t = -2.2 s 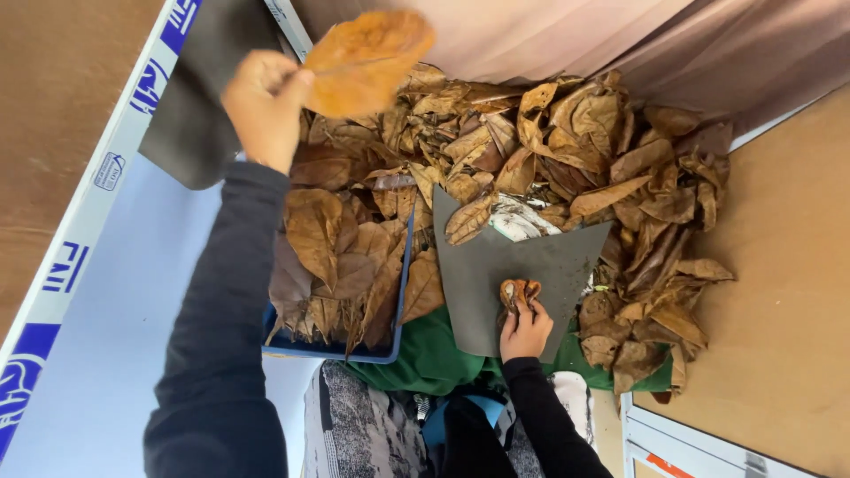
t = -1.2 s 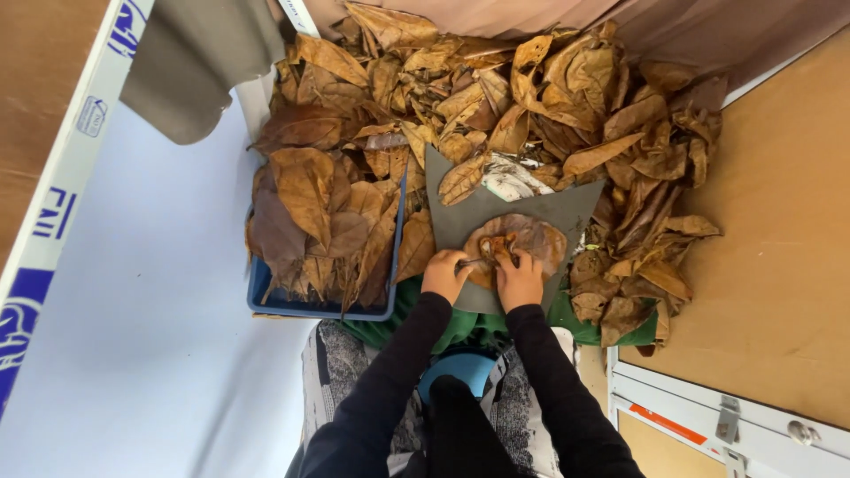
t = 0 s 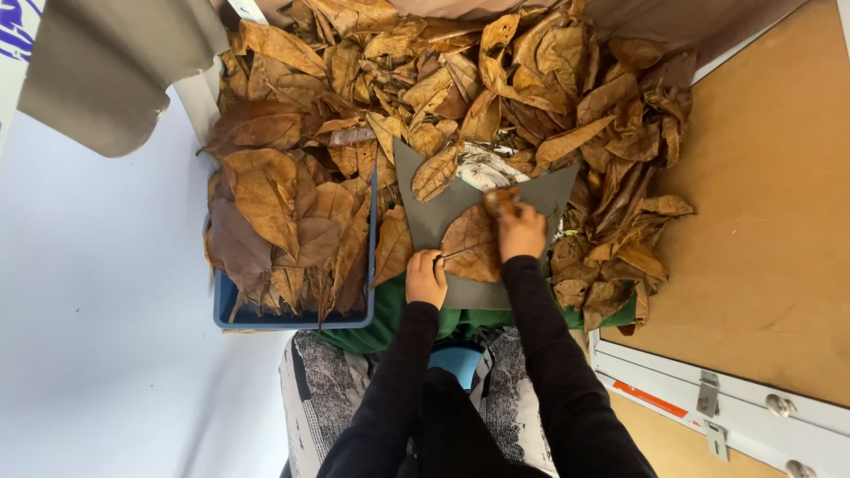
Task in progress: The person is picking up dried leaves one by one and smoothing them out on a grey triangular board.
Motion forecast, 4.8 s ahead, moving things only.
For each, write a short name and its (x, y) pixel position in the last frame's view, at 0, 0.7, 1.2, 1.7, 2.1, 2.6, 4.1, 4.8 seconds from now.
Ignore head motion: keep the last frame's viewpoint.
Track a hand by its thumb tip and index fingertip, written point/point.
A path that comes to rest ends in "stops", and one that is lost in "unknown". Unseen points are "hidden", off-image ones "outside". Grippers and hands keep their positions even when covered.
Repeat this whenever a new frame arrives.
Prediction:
crumpled brown-stained wiping cloth: (502, 202) (459, 253) (537, 221) (472, 215) (529, 207) (496, 236) (498, 201) (436, 240)
large round brown leaf: (481, 242) (498, 236) (489, 240) (500, 237) (489, 241) (492, 238) (475, 248) (486, 231)
left hand: (442, 259)/(440, 255) (440, 258)/(438, 255) (441, 259)/(438, 258) (441, 258)/(439, 260) (442, 259)/(440, 259) (442, 261)/(439, 262) (462, 299)/(467, 289) (450, 288)/(451, 292)
right hand: (503, 216)/(503, 208) (464, 272)/(460, 263) (529, 236)/(535, 227) (476, 231)/(474, 224) (519, 221)/(525, 214) (494, 256)/(495, 247) (501, 220)/(499, 213) (441, 255)/(440, 251)

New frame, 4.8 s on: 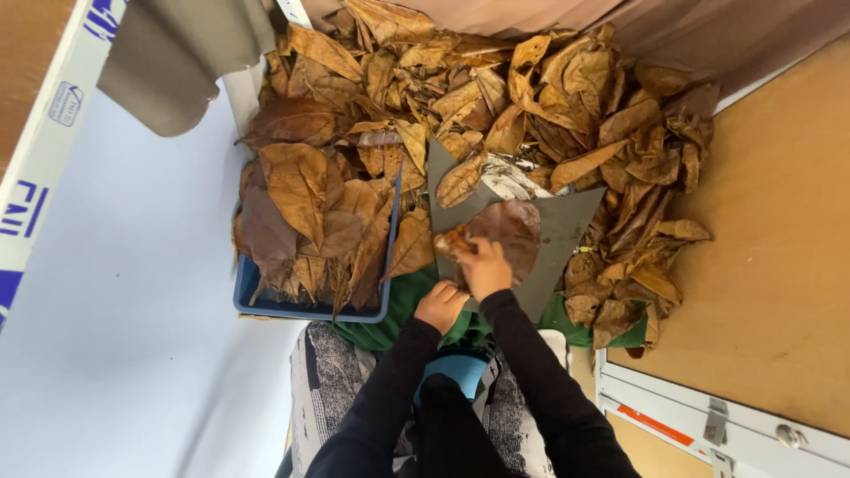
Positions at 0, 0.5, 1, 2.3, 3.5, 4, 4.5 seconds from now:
crumpled brown-stained wiping cloth: (454, 244) (544, 210) (495, 240) (540, 210) (573, 248) (548, 261) (545, 262)
large round brown leaf: (505, 239) (498, 249) (497, 246) (496, 252) (383, 170) (266, 182) (266, 182)
left hand: (465, 291)/(466, 295) (465, 290)/(465, 291) (464, 292)/(465, 294) (468, 295)/(469, 291) (360, 198)/(354, 188) (368, 272)/(355, 259) (397, 250)/(409, 235)
right hand: (459, 259)/(457, 255) (536, 223)/(541, 214) (490, 256)/(488, 248) (533, 223)/(537, 215) (569, 262)/(580, 254) (542, 275)/(552, 266) (541, 275)/(553, 266)

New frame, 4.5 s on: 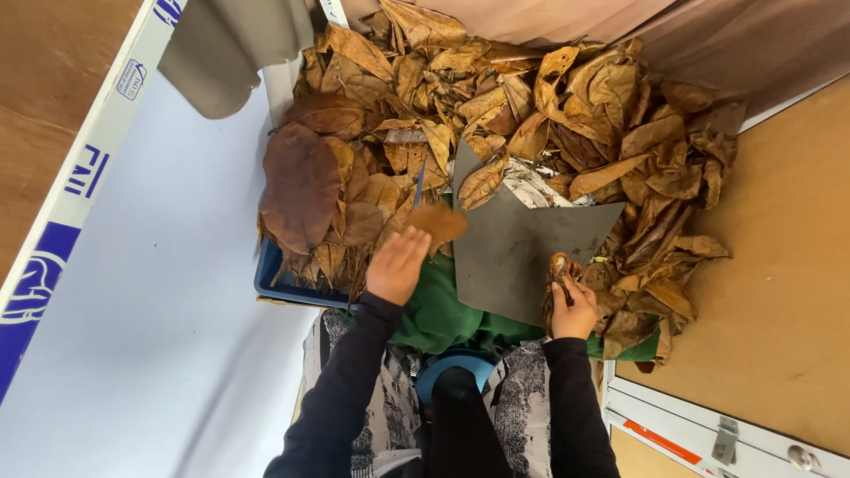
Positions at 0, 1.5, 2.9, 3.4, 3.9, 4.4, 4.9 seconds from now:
crumpled brown-stained wiping cloth: (560, 271) (570, 286) (555, 239) (519, 239) (555, 240) (484, 243) (555, 235)
heart-shaped tan leaf: (433, 224) hidden (321, 191) stops
small teardrop-shaped brown leaf: hidden (379, 45) (518, 260) (516, 257) (519, 257) (524, 252) (516, 257)
left hand: (419, 246)/(432, 231) (359, 41)/(370, 12) (486, 271)/(486, 272) stops
right hand: (555, 283)/(568, 276) (565, 302)/(574, 295) (552, 254)/(555, 244) (519, 259)/(521, 252) (552, 256)/(555, 244) (487, 260)/(486, 251) (548, 249)/(555, 241)

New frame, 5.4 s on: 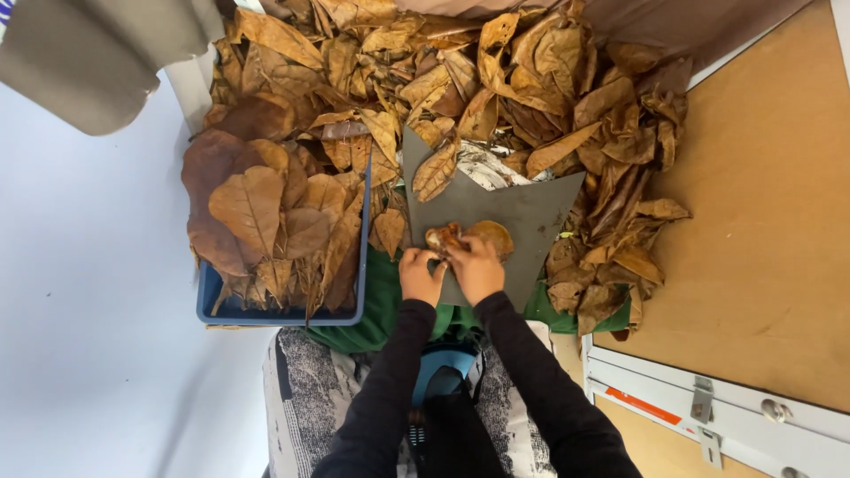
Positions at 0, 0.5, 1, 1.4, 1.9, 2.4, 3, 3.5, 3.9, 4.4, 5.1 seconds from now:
crumpled brown-stained wiping cloth: (445, 239) (521, 213) (491, 227) (482, 214) (482, 214) (504, 213) (440, 246) (508, 211) (444, 246) (510, 231) (510, 227)
small teardrop-shaped brown leaf: (485, 240) (478, 243) (474, 244) (470, 246) (470, 247) (477, 245) (485, 238) (479, 245) (486, 240) (432, 225) (251, 196)
left hand: (445, 265)/(436, 260) (447, 259)/(439, 255) (458, 274)/(460, 270) (453, 277)/(457, 271) (455, 279)/(456, 272) (453, 278)/(456, 274) (455, 277)/(452, 275) (455, 276)/(457, 274) (454, 277)/(453, 275) (407, 245)/(412, 241) (376, 206)/(383, 205)
right hand: (451, 256)/(448, 247) (519, 227)/(524, 219) (491, 247)/(496, 235) (487, 231)/(485, 226) (486, 234)/(486, 227) (508, 230)/(506, 221) (448, 262)/(444, 256) (507, 226)/(510, 217) (454, 261)/(448, 254) (509, 239)/(517, 232) (509, 241)/(516, 232)

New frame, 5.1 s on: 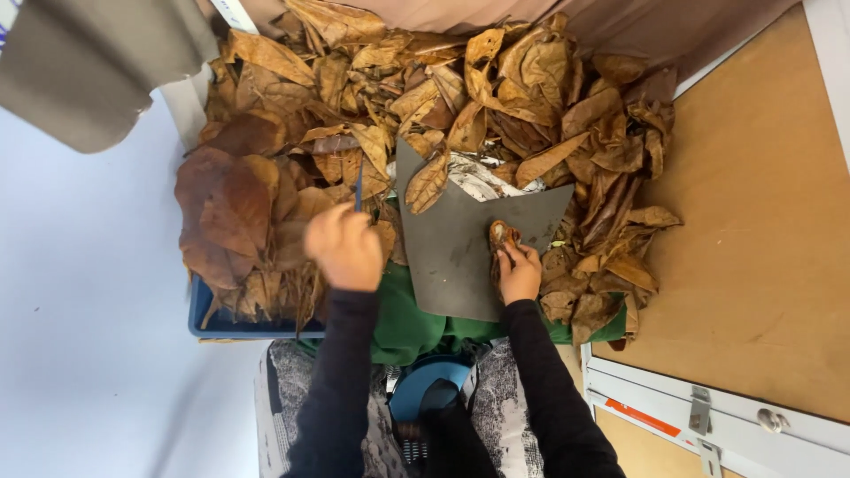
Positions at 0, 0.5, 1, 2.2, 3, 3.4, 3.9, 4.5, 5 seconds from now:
crumpled brown-stained wiping cloth: (502, 238) (509, 240) (511, 242) (561, 262) (504, 232) (512, 229) (506, 234) (531, 230) (481, 248)
small dark brown leaf: hidden hidden hidden (514, 286) (484, 267) (486, 268) (484, 266) (491, 263) (476, 267)
left hand: (364, 220)/(370, 219) (531, 146)/(528, 145) (541, 112)/(538, 112) (489, 273)/(496, 264) (460, 287)/(461, 288) (457, 289)/(459, 287) (456, 289)/(458, 286) (464, 281)/(458, 283) (456, 283)/(453, 282)
right hand: (501, 251)/(508, 242) (506, 254)/(509, 244) (506, 258)/(512, 247) (555, 276)/(566, 268) (507, 250)/(507, 240) (512, 248)/(516, 237) (506, 250)/(510, 241) (528, 253)/(536, 241) (484, 266)/(488, 255)

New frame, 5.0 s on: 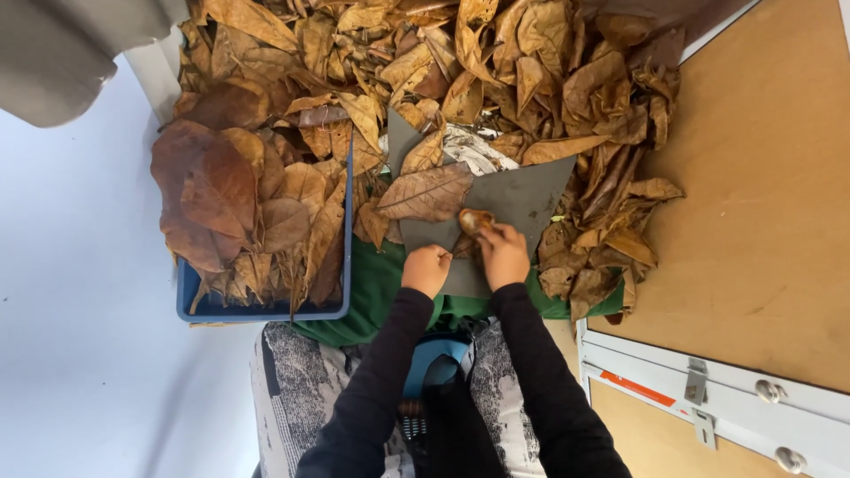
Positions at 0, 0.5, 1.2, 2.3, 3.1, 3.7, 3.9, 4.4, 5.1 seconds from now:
crumpled brown-stained wiping cloth: (475, 223) (513, 209) (507, 210) (519, 226) (514, 227) (531, 235) (558, 248) (448, 236) (502, 202)
small dark brown leaf: (470, 243) (481, 240) (481, 238) (425, 202) (188, 172) stops
oblong veined brown leaf: (425, 193) (425, 193) (425, 193) (425, 193) (429, 202) (481, 212) (494, 234) (495, 224) (478, 238)
left hand: (449, 259)/(446, 258) (454, 259)/(447, 259) (452, 258)/(448, 258) (403, 244)/(405, 239) (388, 214)/(383, 203) (435, 234)/(438, 231) (463, 258)/(465, 256) (460, 280)/(455, 260) (472, 304)/(454, 261)
right hand: (479, 242)/(482, 231) (513, 220)/(519, 214) (506, 226)/(513, 216) (515, 235)/(524, 229) (511, 238)/(519, 231) (529, 243)/(540, 237) (566, 251)/(576, 246) (456, 252)/(449, 241) (504, 216)/(504, 204)

